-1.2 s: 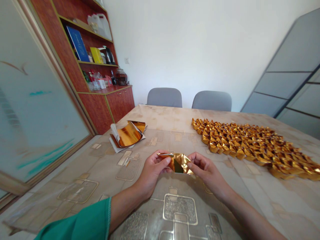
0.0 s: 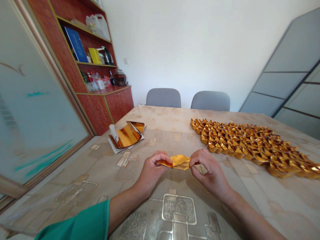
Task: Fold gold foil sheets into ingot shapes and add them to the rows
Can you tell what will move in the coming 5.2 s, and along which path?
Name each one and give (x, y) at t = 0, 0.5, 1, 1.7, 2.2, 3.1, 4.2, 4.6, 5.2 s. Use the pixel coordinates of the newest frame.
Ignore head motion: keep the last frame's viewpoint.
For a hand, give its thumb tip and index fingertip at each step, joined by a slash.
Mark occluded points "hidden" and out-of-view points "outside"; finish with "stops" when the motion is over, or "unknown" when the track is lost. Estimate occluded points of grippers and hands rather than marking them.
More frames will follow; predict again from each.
folded gold foil piece: (179, 161) (183, 176) (182, 173) (182, 172) (182, 172) (185, 169) (186, 172) (187, 168) (183, 163)
left hand: (172, 166)/(172, 165) (171, 179)/(181, 179) (171, 178)/(180, 181) (176, 178)/(181, 181) (177, 178)/(178, 181) (181, 174)/(183, 169) (190, 172)/(184, 173) (191, 168)/(188, 169) (184, 162)/(181, 161)
right hand: (193, 164)/(192, 170) (194, 180)/(192, 185) (188, 173)/(187, 173) (187, 170)/(187, 169) (187, 170)/(190, 170) (188, 168)/(193, 171) (195, 159)/(197, 166) (191, 169)/(188, 165) (188, 171)/(187, 171)

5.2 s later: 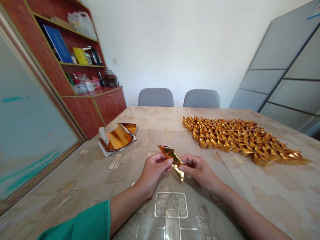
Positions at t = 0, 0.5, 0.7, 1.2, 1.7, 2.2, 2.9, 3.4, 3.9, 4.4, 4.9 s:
folded gold foil piece: (174, 161) (173, 160) (175, 162) (171, 159) (174, 163) (175, 165) (175, 166) (175, 167) (174, 162) stops
left hand: (174, 159)/(172, 158) (174, 158)/(171, 157) (175, 161)/(173, 158) (171, 156)/(168, 155) (174, 161)/(173, 158) (176, 163)/(175, 160) (176, 162)/(174, 162) (177, 165)/(172, 152) (177, 163)/(174, 154) (178, 165)/(174, 157) (176, 163)/(173, 158)
right hand: (179, 167)/(178, 168) (181, 162)/(181, 168) (181, 163)/(183, 169) (184, 161)/(181, 152) (181, 168)/(178, 164) (180, 171)/(178, 170) (182, 171)/(182, 173) (180, 177)/(180, 177) (179, 174)/(179, 175) (177, 176)/(180, 176) (178, 178)/(175, 175)

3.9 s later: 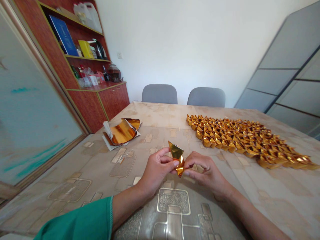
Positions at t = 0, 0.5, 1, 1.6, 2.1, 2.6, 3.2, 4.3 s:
left hand: (182, 161)/(178, 151) (183, 162)/(178, 154) (181, 160)/(177, 155) (182, 161)/(179, 155) (182, 162)/(179, 157) (183, 161)/(179, 155) (182, 161)/(182, 158) (184, 162)/(183, 160)
right hand: (184, 171)/(184, 172) (182, 173)/(184, 173) (182, 175)/(179, 172) (183, 173)/(185, 173) (182, 172)/(184, 173) (183, 168)/(185, 171) (186, 161)/(190, 165) (182, 166)/(188, 158)

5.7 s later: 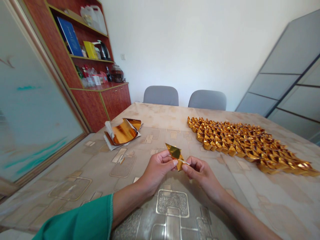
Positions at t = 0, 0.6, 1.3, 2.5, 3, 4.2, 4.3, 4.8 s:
folded gold foil piece: (177, 156) (172, 150) (172, 152) (171, 153) (176, 157) (177, 161) stops
left hand: (181, 162)/(179, 161) (175, 156)/(174, 152) (175, 157)/(167, 154) (171, 151)/(169, 152) (175, 154)/(171, 154) (177, 158)/(172, 159) stops
right hand: (183, 164)/(188, 173) (177, 159)/(181, 166) (178, 158)/(184, 170) (183, 153)/(184, 159) (179, 158)/(184, 165) (182, 168)/(181, 170) stops

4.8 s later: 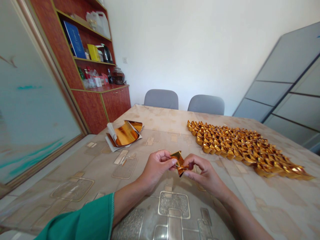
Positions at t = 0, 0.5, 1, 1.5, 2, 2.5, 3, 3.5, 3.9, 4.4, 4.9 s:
folded gold foil piece: (179, 163) (179, 160) (179, 159) (179, 158) (180, 159) (180, 159) (179, 158) stops
left hand: (179, 160)/(174, 161) (180, 161)/(174, 162) (182, 161)/(178, 162) (181, 161)/(178, 161) (183, 163)/(180, 162) (182, 164)/(178, 163) (181, 162)/(178, 160) (181, 161)/(177, 159) (180, 161)/(177, 159) (181, 162)/(175, 160) (177, 158)/(171, 157)
right hand: (183, 171)/(185, 170) (182, 166)/(186, 170) (183, 162)/(188, 167) (183, 162)/(185, 166) (183, 161)/(185, 166) (180, 165)/(182, 168) (183, 163)/(188, 163) (181, 167)/(186, 161) (184, 163)/(186, 166) (183, 163)/(183, 167) (184, 162)/(185, 162)

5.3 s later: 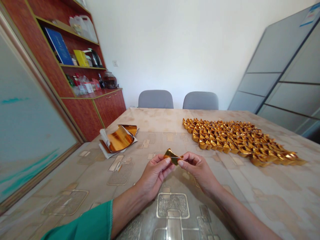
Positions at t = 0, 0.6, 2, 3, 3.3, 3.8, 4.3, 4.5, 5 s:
folded gold foil piece: (173, 157) (172, 155) (180, 169) (179, 169) (178, 168) (177, 170) (174, 169) stops
left hand: (172, 160)/(167, 159) (171, 158)/(166, 160) (178, 167)/(178, 168) (176, 168)/(176, 168) (175, 165)/(175, 162) (176, 167)/(173, 164) (177, 164)/(171, 165) (174, 162)/(172, 163) (175, 167)/(174, 164)
right hand: (179, 161)/(181, 164) (179, 158)/(181, 162) (181, 162)/(181, 173) (185, 164)/(184, 173) (184, 165)/(180, 170) (181, 164)/(182, 173) (179, 166)/(182, 174) (180, 164)/(180, 170) (178, 169)/(178, 171)

